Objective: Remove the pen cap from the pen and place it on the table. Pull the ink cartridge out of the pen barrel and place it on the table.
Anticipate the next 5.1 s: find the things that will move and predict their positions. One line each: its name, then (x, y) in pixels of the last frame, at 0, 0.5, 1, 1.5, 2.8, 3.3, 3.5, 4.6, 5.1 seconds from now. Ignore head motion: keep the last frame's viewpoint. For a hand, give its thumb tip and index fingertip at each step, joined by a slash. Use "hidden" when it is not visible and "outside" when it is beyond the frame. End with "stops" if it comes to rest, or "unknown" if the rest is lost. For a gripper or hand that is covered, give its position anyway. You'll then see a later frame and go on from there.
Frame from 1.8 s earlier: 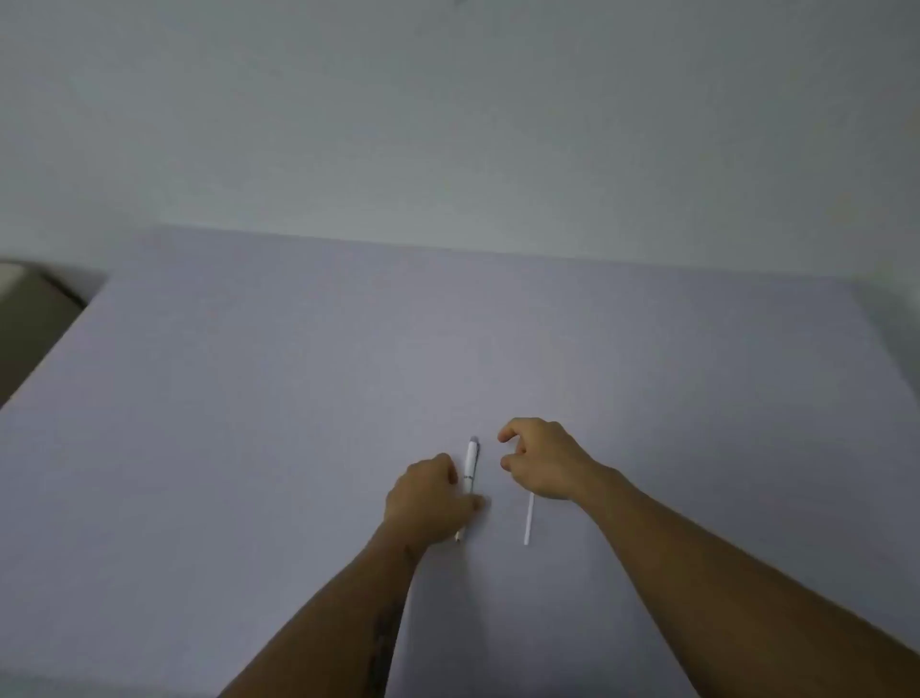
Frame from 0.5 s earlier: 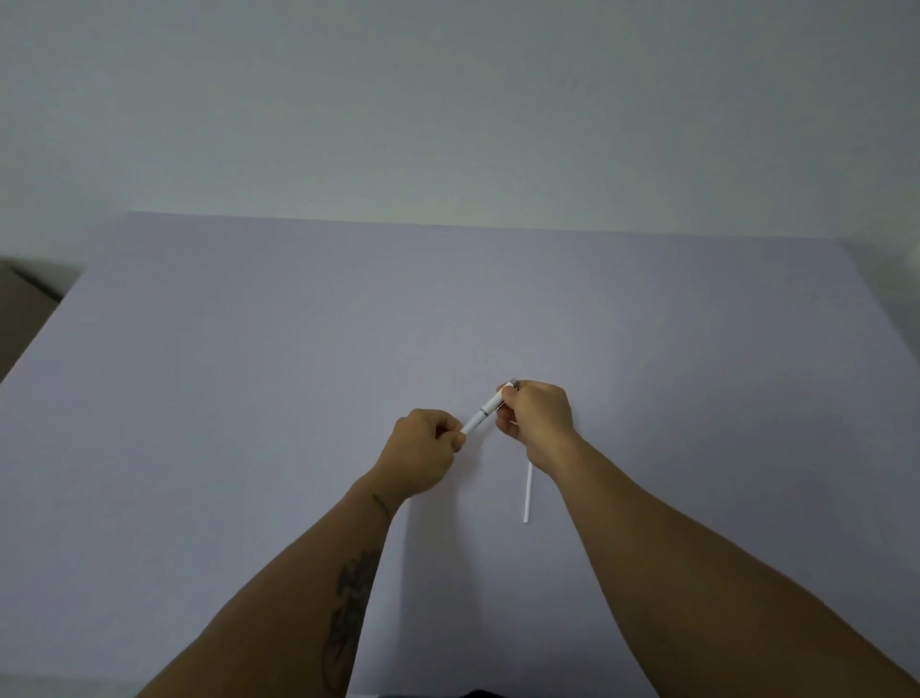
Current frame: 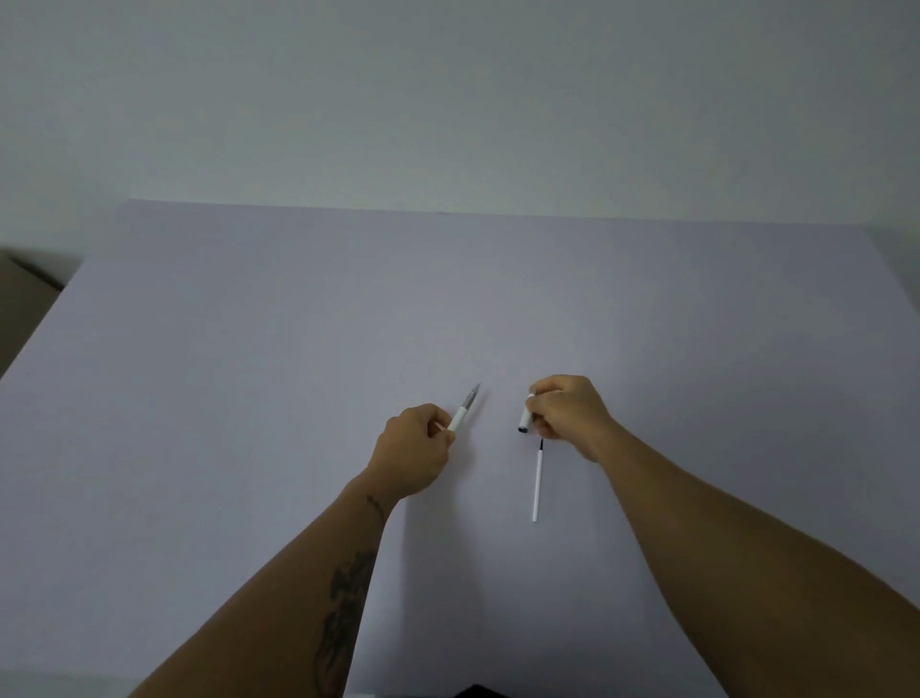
white pen barrel: (451, 427) (452, 432) (464, 425) (511, 418) (451, 436) (434, 439) (436, 447) (431, 454) (428, 452)
white pen cap: (526, 414) (507, 433) stops
silver pen tip section: (471, 396) (463, 396) (482, 390) (540, 380) (484, 402) (469, 394) (472, 403) stops
left hand: (447, 430)/(450, 432) (447, 439)/(451, 434) (468, 437)/(459, 428) (506, 416)/(513, 423) (446, 437)/(456, 440) (452, 425)/(450, 425) (454, 431)/(453, 430) (449, 424)/(461, 438) (442, 422)/(456, 438)
right hand: (534, 407)/(527, 404) (521, 417)/(519, 413) (508, 397)/(502, 393) (536, 385)/(523, 385) (488, 400)/(473, 398) (468, 391)/(458, 389) (472, 403)/(462, 403) (471, 399)/(463, 404) (465, 395)/(458, 399)

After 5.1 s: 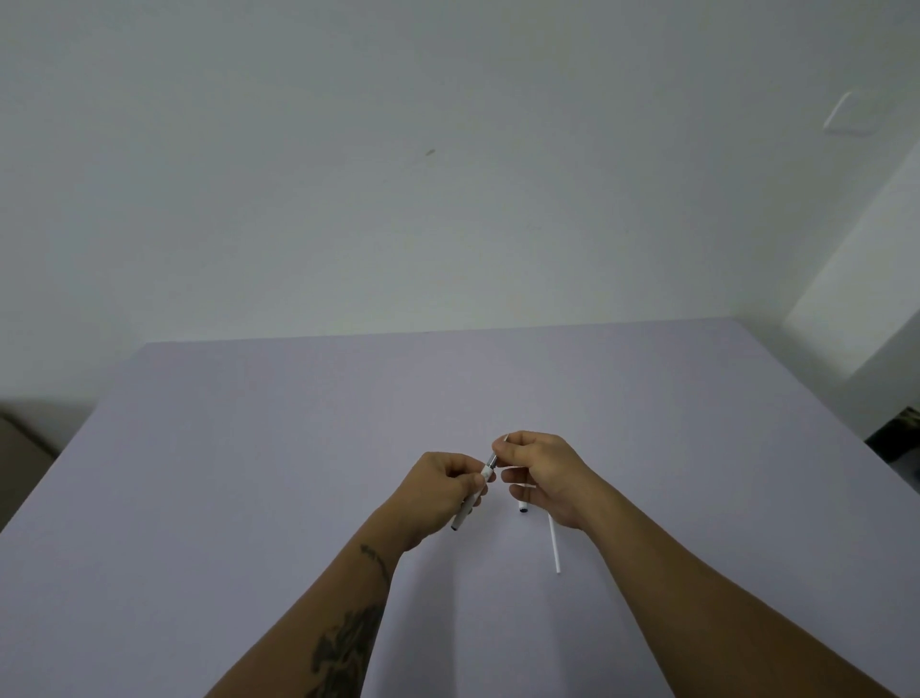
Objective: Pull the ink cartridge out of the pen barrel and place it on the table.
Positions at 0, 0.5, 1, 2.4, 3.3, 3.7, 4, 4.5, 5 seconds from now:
silver pen tip section: (497, 455) (492, 460) (497, 453) (504, 454) (503, 452) (505, 453) (507, 452) (513, 452) (532, 462)
left hand: (479, 471)/(494, 481) (473, 478)/(485, 489) (476, 472)/(483, 491) (465, 491)/(484, 488) (460, 490)/(482, 487) (461, 490)/(482, 489) (464, 490)/(485, 489) (463, 495)/(484, 492) (456, 499)/(461, 489)
right hand: (495, 445)/(489, 452) (494, 456)/(487, 456) (501, 452)/(487, 452) (498, 454)/(490, 457) (502, 455)/(490, 454) (501, 450)/(493, 456) (509, 455)/(495, 450) (511, 450)/(504, 452) (539, 467)/(526, 459)

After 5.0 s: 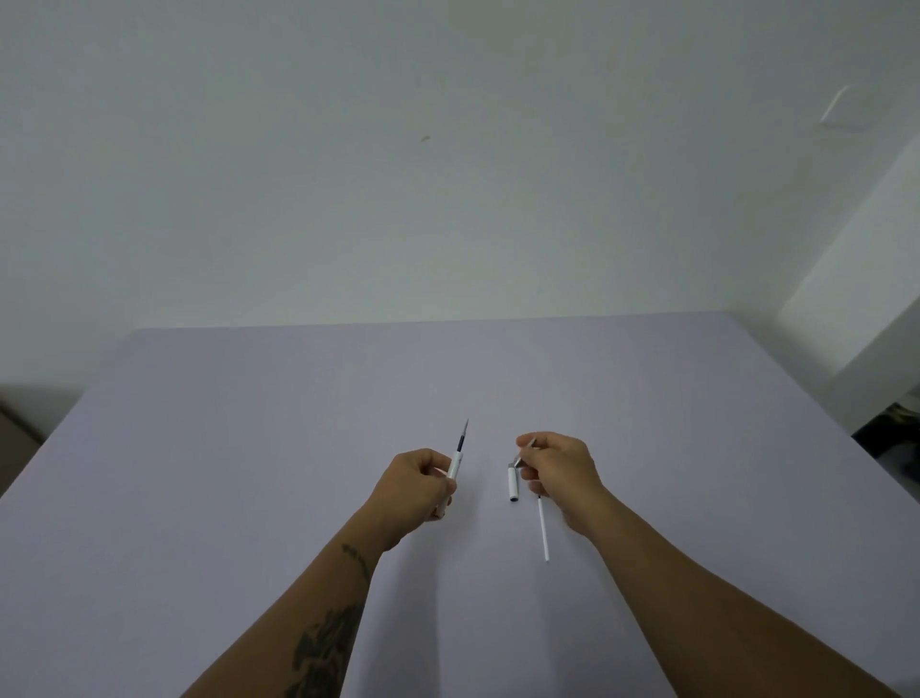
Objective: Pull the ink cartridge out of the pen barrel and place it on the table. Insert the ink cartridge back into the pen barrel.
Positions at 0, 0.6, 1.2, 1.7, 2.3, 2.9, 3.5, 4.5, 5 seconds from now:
white pen barrel: (448, 479) (448, 516) (445, 529) (451, 522) (490, 506) (486, 500) (485, 511) (477, 522) (482, 522)
silver pen tip section: (523, 453) (511, 509) (517, 502) stops
clear cartridge with black ink: (461, 443) (461, 481) (453, 492) (462, 485) (518, 472) (566, 501) (567, 515) hidden hidden
white ink cartridge: (543, 524) (543, 524) (543, 524) (543, 524) (543, 524) (543, 524) (543, 524) (544, 516) (511, 462)
left hand: (447, 488)/(452, 479) (446, 522)/(452, 512) (441, 532)/(451, 524) (448, 524)/(460, 516) (485, 511)/(498, 508) (481, 502)/(487, 496) (477, 517)/(493, 511) (466, 528)/(484, 522) (473, 528)/(492, 521)
right hand: (529, 457)/(517, 450) (512, 518)/(516, 513) (529, 488)/(534, 487) (539, 472)/(526, 471) (525, 461)/(518, 467) (569, 501)/(558, 497) (574, 511)/(568, 505) (545, 513)/(553, 516) (517, 461)/(514, 474)

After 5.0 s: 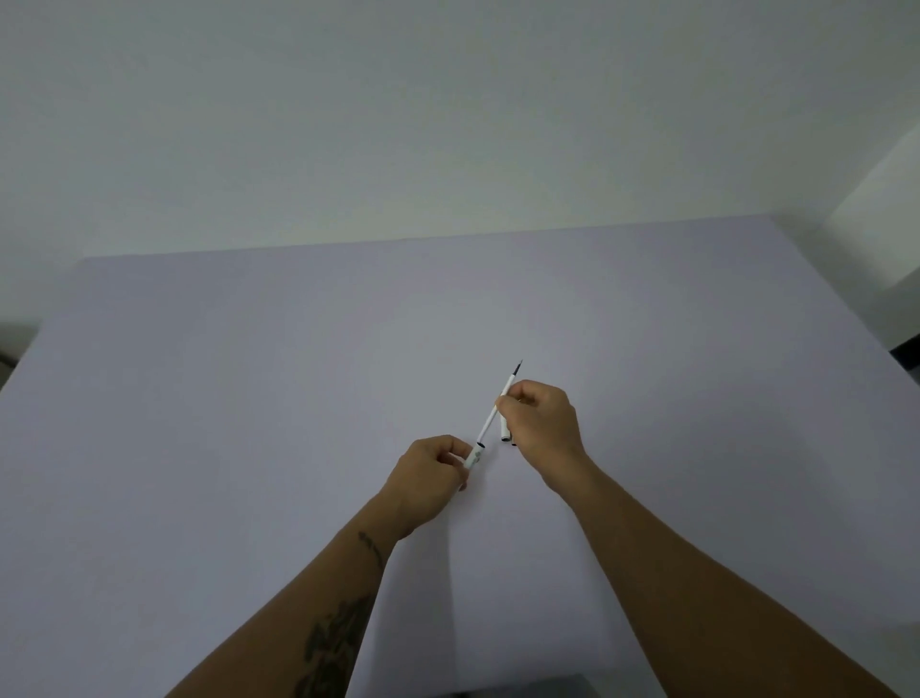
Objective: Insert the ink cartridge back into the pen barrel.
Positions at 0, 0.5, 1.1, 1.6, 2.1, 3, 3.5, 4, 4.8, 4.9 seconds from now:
white pen barrel: (466, 468) (466, 450) (457, 438) (434, 451) (430, 459) (426, 439) (429, 447) (439, 442) (434, 433) (434, 435)
silver pen tip section: (513, 442) (513, 442) (514, 433) (505, 413) (495, 391) (472, 406) (465, 425) (474, 422) stops
white ink cartridge: (499, 403) (482, 412) (467, 399) (442, 411) (443, 422) hidden hidden hidden hidden hidden
left hand: (455, 475)/(477, 466) (457, 456)/(476, 448) (458, 443)/(464, 438) (435, 455)/(441, 448) (429, 465)/(439, 456) (427, 441)/(440, 433) (428, 445)/(439, 436) (434, 442)/(447, 435) stops
right hand: (505, 403)/(501, 417) (486, 416)/(485, 423) (521, 422)/(531, 433) (500, 404)/(525, 433) (495, 400)/(487, 393) (474, 415)/(464, 410) (461, 408)/(479, 443) (470, 402)/(488, 428) stops

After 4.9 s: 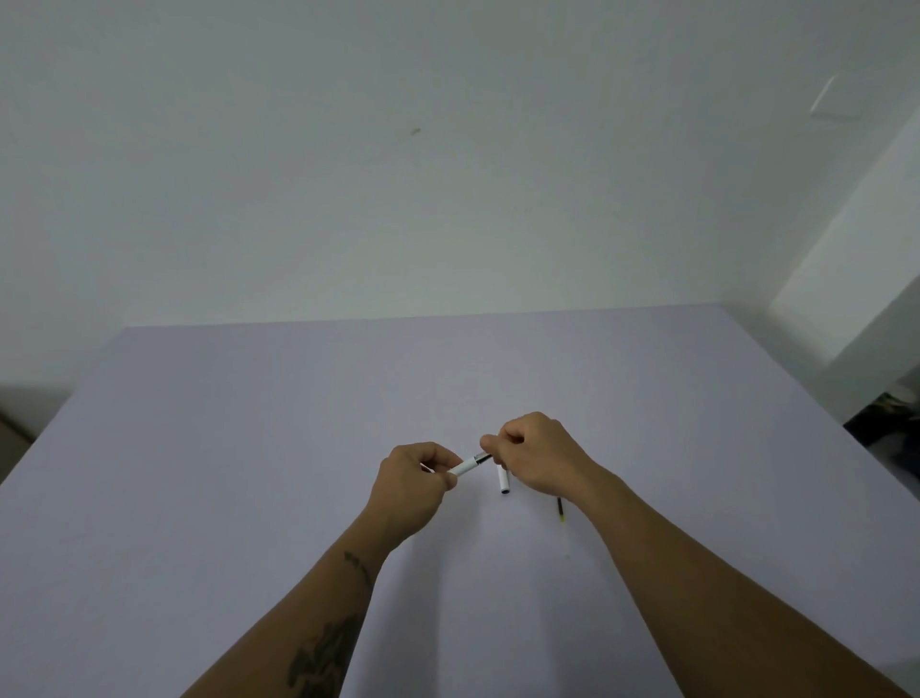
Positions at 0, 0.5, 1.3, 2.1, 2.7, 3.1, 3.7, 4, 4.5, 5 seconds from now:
silver pen tip section: (484, 456) (473, 456) (472, 448) (482, 467) (472, 461) (470, 457) (474, 437) (475, 432) (478, 431) (482, 435)
right hand: (483, 437)/(502, 462) (471, 434)/(493, 463) (477, 445)/(473, 447) (478, 445)/(498, 472) (472, 451)/(482, 460) (469, 447)/(477, 461) (470, 443)/(465, 443) (467, 434)/(469, 438) (465, 431)/(477, 440) (474, 436)/(484, 441)

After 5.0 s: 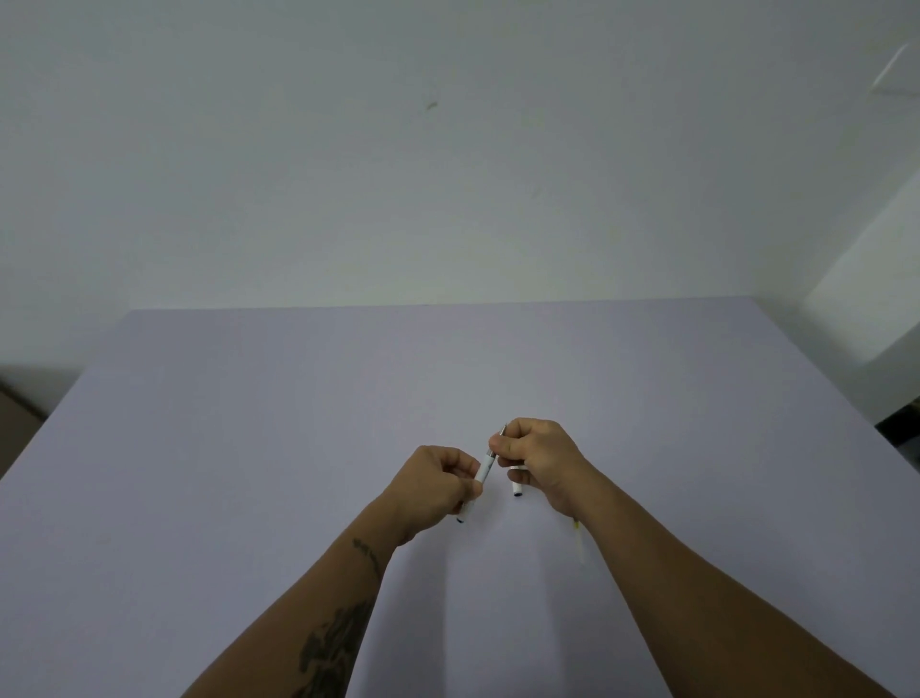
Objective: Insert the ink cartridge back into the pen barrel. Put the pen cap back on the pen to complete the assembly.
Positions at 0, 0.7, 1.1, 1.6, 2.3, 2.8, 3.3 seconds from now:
white pen barrel: (476, 488) (445, 484) (445, 489) (471, 477) (471, 472) (493, 468) (522, 484)
white pen cap: (517, 482) (517, 474) (515, 466) (510, 428) (505, 432) (516, 423) (527, 428)
silver pen tip section: (497, 442) (468, 454) (465, 458) (492, 448) hidden hidden hidden
left hand: (473, 488)/(481, 483) (438, 482)/(450, 483) (439, 489)/(452, 490) (464, 475)/(479, 476) (467, 473)/(476, 469) (494, 470)/(494, 468) (449, 476)/(446, 455)
right hand: (489, 442)/(499, 449) (520, 462)/(533, 475) (519, 467)/(516, 459) (517, 431)/(512, 420) (505, 430)/(498, 435) (510, 430)/(503, 433) (525, 442)/(519, 432)

